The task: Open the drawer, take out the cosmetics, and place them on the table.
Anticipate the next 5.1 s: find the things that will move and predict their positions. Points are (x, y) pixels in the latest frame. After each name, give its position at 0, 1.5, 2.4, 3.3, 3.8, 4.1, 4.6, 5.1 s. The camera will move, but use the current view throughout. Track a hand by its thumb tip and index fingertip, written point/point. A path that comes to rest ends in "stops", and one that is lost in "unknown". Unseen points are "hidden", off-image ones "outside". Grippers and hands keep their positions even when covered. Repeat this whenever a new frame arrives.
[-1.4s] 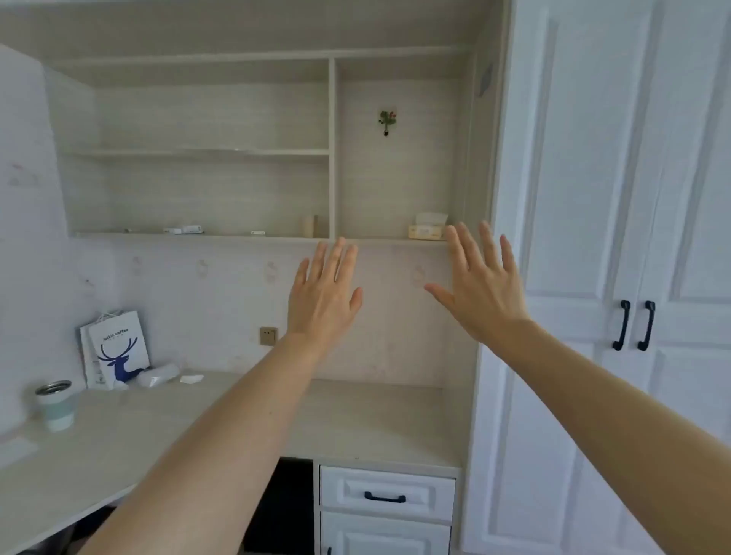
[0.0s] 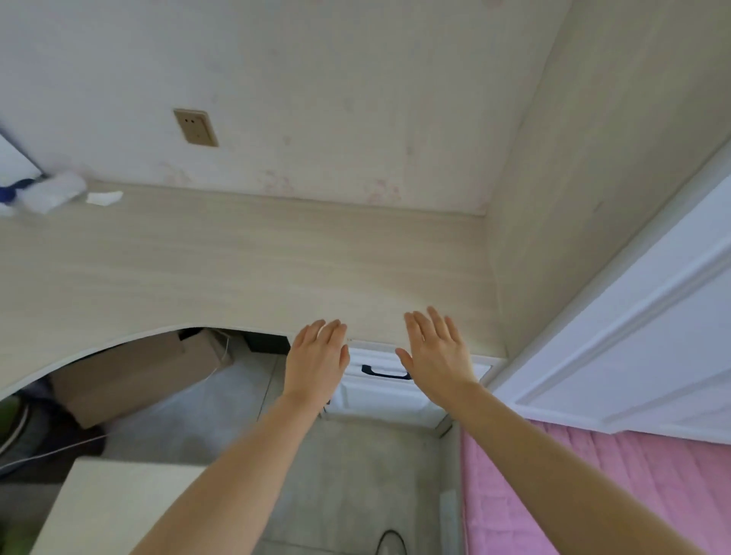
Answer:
white drawer with black handle: (383, 364) (390, 377) (388, 386) (384, 425) stops
left hand: (340, 355)/(339, 333) (342, 380)/(349, 351) (349, 391)/(348, 375) (329, 496)/(334, 469) (338, 491)/(331, 480) (348, 447)/(346, 446) (373, 421)/(374, 397) (377, 435)/(377, 402)
right hand: (402, 355)/(417, 320) (385, 418)/(383, 391) (425, 423)/(414, 386) (435, 520)/(412, 474) (411, 499)/(407, 478) (414, 458)/(411, 443) (417, 415)/(419, 391) (427, 424)/(421, 392)

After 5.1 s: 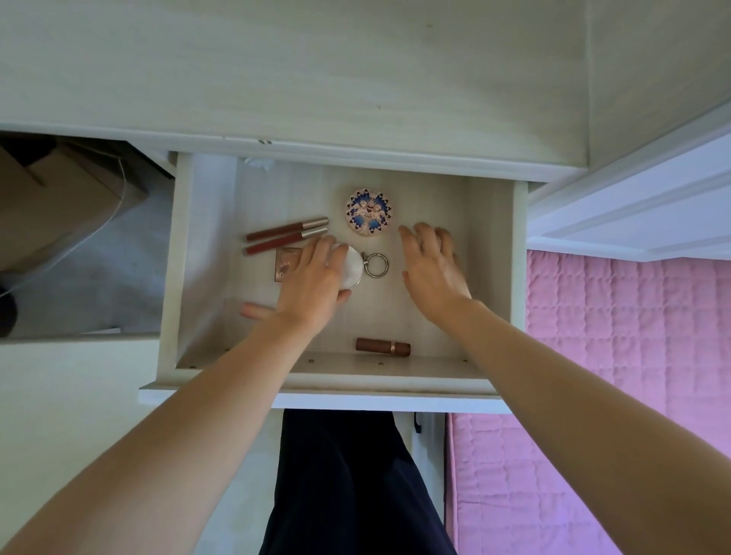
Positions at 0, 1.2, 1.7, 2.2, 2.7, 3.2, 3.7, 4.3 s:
round clear jar with metal ring: (348, 267) (304, 254) outside outside outside outside outside outside
small white patterned jar: (424, 232) (426, 265) (326, 14) outside outside outside outside outside
left hand: (342, 296)/(340, 251) (360, 288)/(298, 217) (245, 74)/outside outside outside outside outside outside
right hand: (415, 276)/(409, 232) (388, 287)/(414, 232) (296, 69)/(345, 28) outside outside outside outside outside

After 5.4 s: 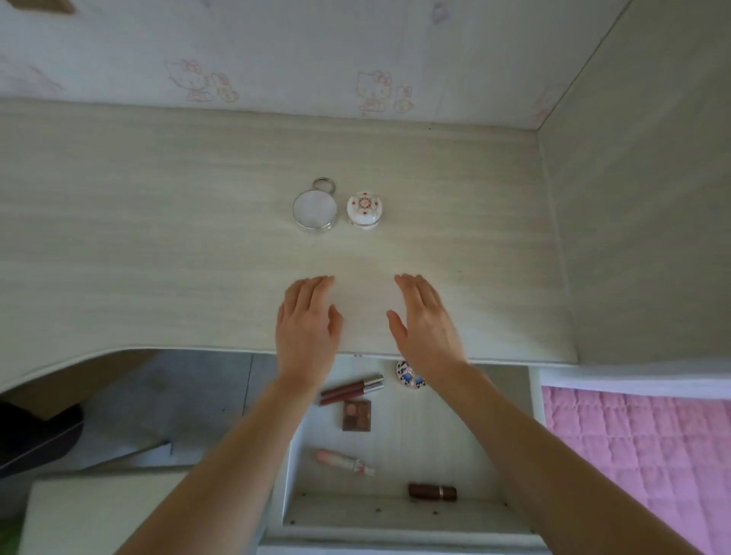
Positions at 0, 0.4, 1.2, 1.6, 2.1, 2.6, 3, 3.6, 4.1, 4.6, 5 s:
ornate blue and rose-gold compact: (409, 374) (409, 374) (410, 373) (417, 399) (416, 420) (436, 462) (443, 427) (382, 278) (366, 277) stops
square brown eyeshadow palette: (356, 415) (356, 415) (364, 415) (364, 424) (369, 430) (369, 455) (345, 420) (313, 285) (310, 279) (302, 281) (300, 274)
left hand: (327, 309)/(327, 282) (359, 422)/(358, 405) (360, 427)/(359, 401) (369, 436)/(358, 406) (371, 435)/(370, 427) (384, 455)/(357, 442) (353, 410)/(344, 396) (318, 277)/(308, 264) (318, 273)/(303, 259) (302, 277)/(289, 261) (319, 315)/(310, 280)
right hand: (392, 314)/(400, 281) (412, 435)/(410, 400) (414, 390)/(411, 358) (413, 408)/(422, 380) (411, 432)/(422, 399) (422, 453)/(435, 427) (426, 399)/(429, 396) (381, 253)/(390, 258) (359, 260)/(374, 259) (359, 279)/(375, 255) (352, 322)/(358, 278)

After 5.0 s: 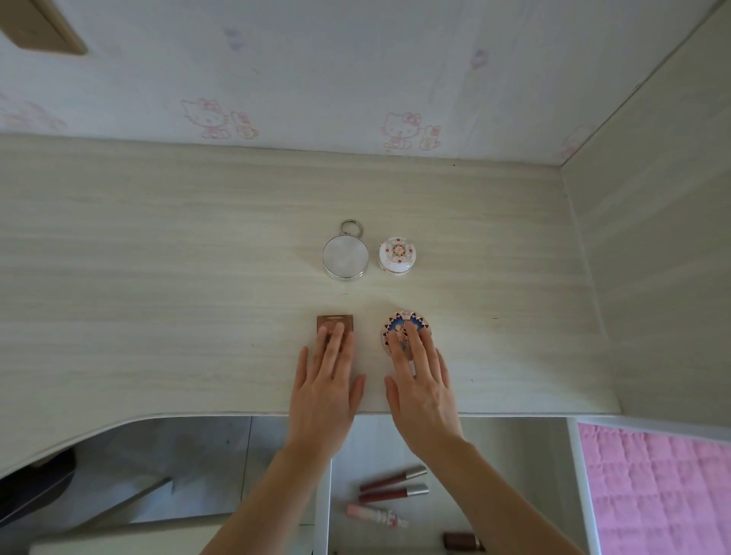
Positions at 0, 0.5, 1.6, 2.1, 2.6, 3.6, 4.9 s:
ornate blue and rose-gold compact: (405, 332) (399, 307) stops
square brown eyeshadow palette: (335, 328) (334, 304) stops
slim brown Colorkey tube with gold cap: (392, 479) (392, 479) (392, 479) (392, 479) (411, 480) (389, 489) (386, 486)
slim red Colorkey tube with silver cap: (393, 493) (393, 493) (393, 493) (393, 493) (393, 493) (402, 493) (422, 469)
pink lip gloss tube: (376, 515) (376, 515) (376, 515) (376, 515) (376, 515) (376, 515) (385, 482)
brown lipstick with gold band: (463, 541) (463, 541) (463, 541) (463, 541) (453, 543) (430, 485) (436, 475)
left hand: (358, 373)/(345, 333) (354, 351)/(344, 312) (401, 496)/(402, 468) (405, 492)/(404, 474) (398, 482)/(403, 472) (392, 502)/(392, 503) (386, 500)/(382, 492)
right hand: (391, 378)/(397, 332) (384, 352)/(389, 308) (466, 510)/(459, 466) (470, 529)/(464, 511) (451, 544)/(463, 531) (422, 489)/(430, 487) (434, 492)/(440, 479)

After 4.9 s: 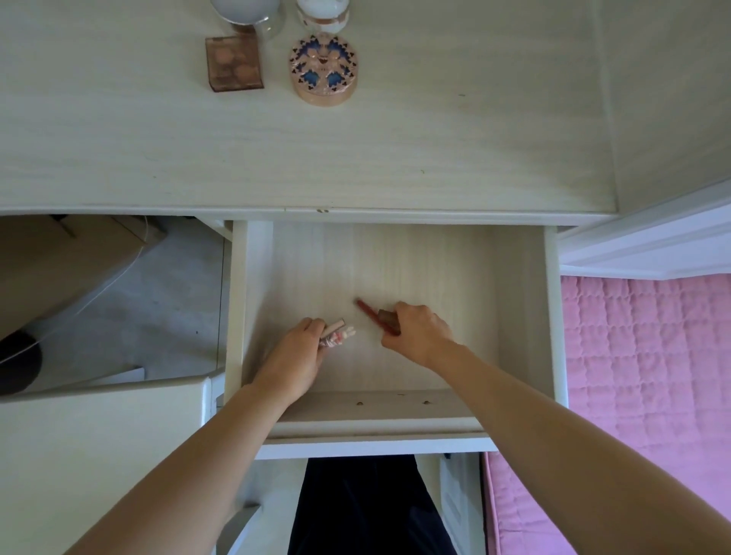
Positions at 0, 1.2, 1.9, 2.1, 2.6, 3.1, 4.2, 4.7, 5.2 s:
slim brown Colorkey tube with gold cap: (329, 328) (430, 303) (404, 35) (404, 37) (394, 37) (387, 28) (395, 21) (394, 54) (394, 54)
slim red Colorkey tube with silver cap: (375, 317) (519, 301) (465, 91) (450, 76) (436, 56) (427, 55) stops
pink lip gloss tube: (337, 336) (452, 290) (421, 37) (419, 34) (406, 41) (404, 38) (410, 55) stops
brown lipstick with gold band: (388, 318) (581, 304) (496, 51) (474, 36) (453, 23) (449, 42) (449, 48) (457, 57) (457, 57)
left hand: (329, 342)/(326, 335) (459, 269)/(467, 272) (429, 43)/(420, 48) (427, 48)/(417, 53) (413, 35)/(397, 51) (395, 29)/(383, 40) (391, 31)/(392, 38) (407, 200)/(408, 167) (403, 443)/(388, 395)
right hand: (385, 335)/(393, 324) (528, 297)/(517, 302) (466, 71)/(465, 82) (447, 60)/(447, 70) (430, 50)/(447, 51) (439, 46)/(442, 64) (463, 53)/(458, 56) (499, 199)/(488, 164) (465, 451)/(462, 394)

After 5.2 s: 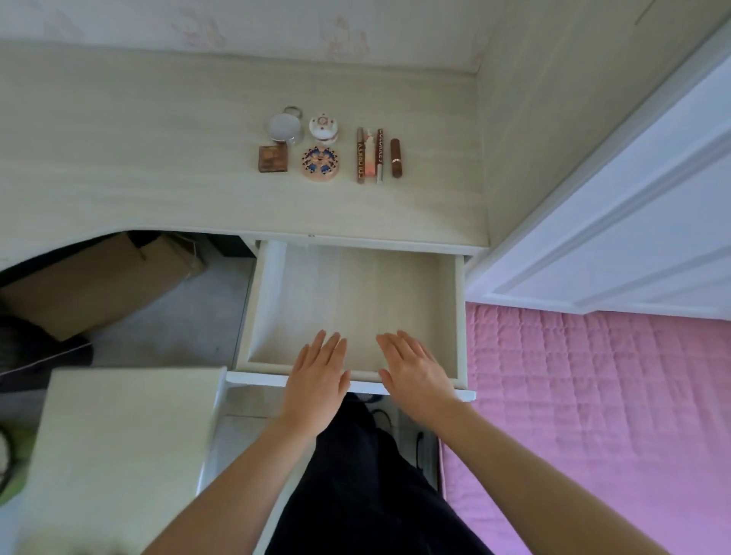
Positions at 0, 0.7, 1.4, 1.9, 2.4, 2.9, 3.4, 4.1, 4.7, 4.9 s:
white drawer with black handle: (354, 320) (355, 322) (358, 310) (358, 290) (359, 275) (357, 271) (358, 273) (357, 267) (358, 256) (360, 257)
left hand: (345, 374)/(339, 346) (324, 400)/(337, 362) (326, 374)/(344, 344) (332, 321)/(346, 297) (322, 292)/(339, 272) (322, 295)/(324, 296) (325, 273)/(324, 294) (308, 261)/(335, 279) (302, 242)/(338, 256) (299, 247)/(332, 260)
right hand: (383, 381)/(384, 345) (407, 427)/(381, 378) (421, 403)/(387, 355) (419, 336)/(389, 305) (412, 305)/(388, 278) (404, 303)/(405, 313) (407, 273)/(406, 292) (424, 265)/(413, 288) (425, 248)/(410, 265) (426, 252)/(412, 270)

